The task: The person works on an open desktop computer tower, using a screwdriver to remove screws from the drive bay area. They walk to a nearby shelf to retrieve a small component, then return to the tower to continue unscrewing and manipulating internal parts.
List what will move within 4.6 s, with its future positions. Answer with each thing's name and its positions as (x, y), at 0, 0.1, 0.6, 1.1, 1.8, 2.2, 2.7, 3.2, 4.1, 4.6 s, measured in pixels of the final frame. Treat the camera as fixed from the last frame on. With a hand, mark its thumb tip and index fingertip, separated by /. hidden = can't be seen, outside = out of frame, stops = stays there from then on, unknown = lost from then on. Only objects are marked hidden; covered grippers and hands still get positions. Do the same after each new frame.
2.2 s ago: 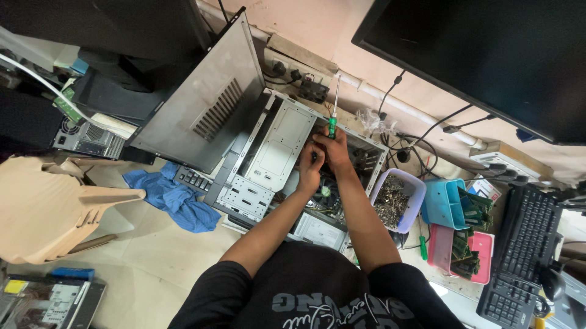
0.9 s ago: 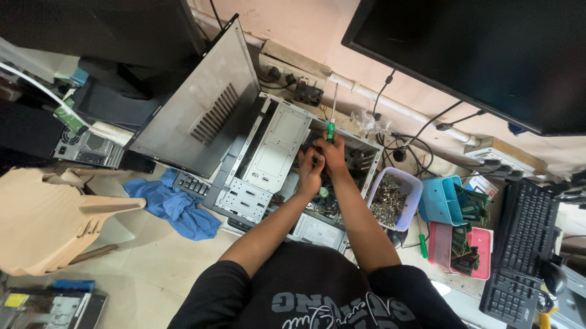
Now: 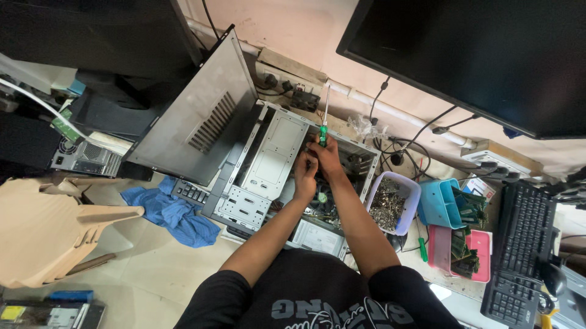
green-handled screwdriver: (324, 127) (324, 127) (322, 128) (322, 127) (323, 127) (322, 127) (322, 127) (322, 126) (306, 142) (303, 147)
left hand: (316, 158)/(313, 162) (315, 158)/(313, 163) (312, 157)/(311, 160) (311, 156)/(310, 160) (312, 156)/(310, 161) (312, 157)/(310, 160) (311, 156)/(310, 160) (313, 158)/(311, 161) (277, 169)/(276, 169) (261, 147)/(259, 149)
right hand: (308, 143)/(316, 141) (308, 144)/(317, 142) (306, 146)/(316, 145) (306, 145)/(316, 142) (307, 145)/(317, 144) (305, 145)/(316, 143) (306, 145)/(316, 143) (305, 144)/(316, 143) (295, 163)/(304, 158) (294, 168)/(302, 163)

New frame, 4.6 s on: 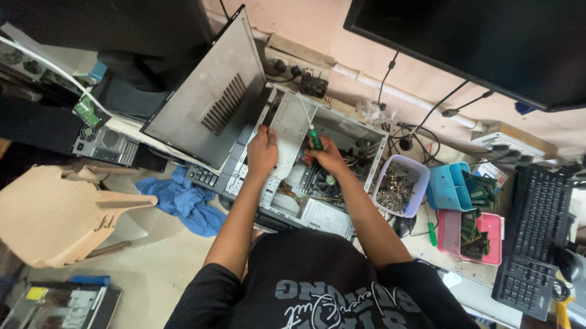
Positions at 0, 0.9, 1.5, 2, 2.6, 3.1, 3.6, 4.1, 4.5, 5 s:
green-handled screwdriver: (312, 131) (312, 129) (312, 142) (308, 148) (310, 145) (309, 146) (312, 145) (311, 144) (311, 143) (322, 122)
red SATA cable: (307, 159) (306, 159) (304, 160) (303, 163) (304, 161) (303, 162) (304, 162) (304, 160) (305, 158) (313, 145)
left hand: (271, 130)/(269, 132) (270, 131)/(268, 135) (271, 132)/(270, 134) (273, 132)/(271, 135) (273, 133)/(271, 134) (274, 133)/(272, 135) (274, 133)/(273, 135) (275, 133)/(274, 134) (275, 134)/(273, 135) (287, 109)/(285, 114)
right hand: (304, 151)/(312, 147) (300, 151)/(310, 147) (296, 166)/(308, 145) (293, 168)/(304, 147) (292, 165)/(306, 151) (291, 166)/(304, 149) (292, 166)/(305, 147) (292, 166)/(306, 148) (295, 163)/(308, 148) (306, 142)/(315, 128)

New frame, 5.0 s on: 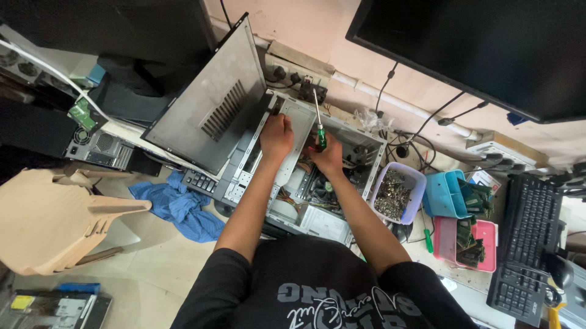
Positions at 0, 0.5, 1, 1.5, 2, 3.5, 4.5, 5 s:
green-handled screwdriver: (320, 129) (328, 126) (333, 126) (335, 128) (333, 131) (327, 131) (327, 130) (338, 127)
red SATA cable: (311, 151) (319, 138) (320, 136) (320, 137) (318, 140) (316, 138) (317, 138) hidden
right hand: (305, 148)/(314, 135) (312, 139)/(322, 137) (311, 138)/(325, 136) (312, 141)/(326, 138) (311, 145)/(323, 140) (307, 147)/(316, 127) (307, 146)/(316, 127) (317, 138)/(327, 130)

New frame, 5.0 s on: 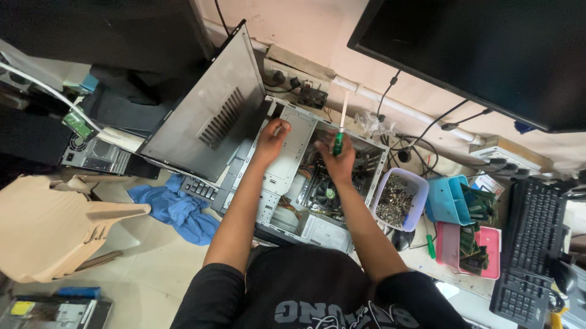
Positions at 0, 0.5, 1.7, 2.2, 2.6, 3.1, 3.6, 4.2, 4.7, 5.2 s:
green-handled screwdriver: (340, 133) (328, 127) (328, 130) (330, 133) (322, 152) (326, 150) stops
right hand: (318, 145)/(328, 137) (315, 136)/(323, 137) (310, 141)/(323, 138) (329, 142)/(331, 144) (327, 157)/(332, 153) (327, 158)/(334, 149) stops

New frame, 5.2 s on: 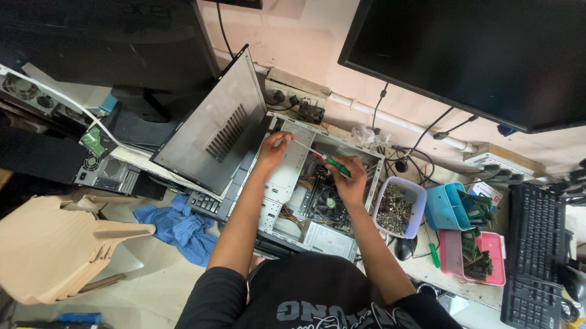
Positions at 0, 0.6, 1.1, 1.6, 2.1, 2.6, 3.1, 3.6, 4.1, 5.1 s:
green-handled screwdriver: (327, 159) (329, 156) (337, 142) (334, 145) (332, 147) (332, 146) (347, 147) (350, 148) (351, 148) (342, 140)
left hand: (291, 136)/(295, 138) (294, 142)/(296, 141) (295, 140)/(297, 138) (294, 139)/(298, 138) (293, 138)/(297, 139) (293, 137)/(297, 138) (286, 142)/(292, 128) (285, 144)/(288, 129) stops
right hand: (328, 167)/(334, 157) (332, 164)/(336, 155) (339, 143)/(356, 131) (341, 145)/(354, 137) (340, 146)/(353, 138) (339, 146)/(352, 139) (354, 149)/(368, 141) (359, 150)/(372, 143) (359, 150)/(371, 144) (343, 142)/(362, 124)

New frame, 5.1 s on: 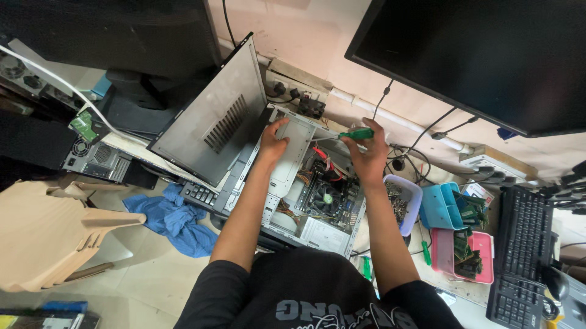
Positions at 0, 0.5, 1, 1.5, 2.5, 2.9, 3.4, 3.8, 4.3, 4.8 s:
green-handled screwdriver: (343, 136) (334, 136) (325, 136) (323, 135) (320, 135) (317, 134) stops
right hand: (344, 138)/(365, 120) (332, 139)/(345, 117) (321, 143)/(329, 118) (317, 142)/(325, 117) (313, 143)/(321, 115) (311, 142)/(319, 109) (312, 133)/(313, 116) (308, 134)/(309, 116) (312, 136)/(312, 116) (314, 135)/(313, 117)

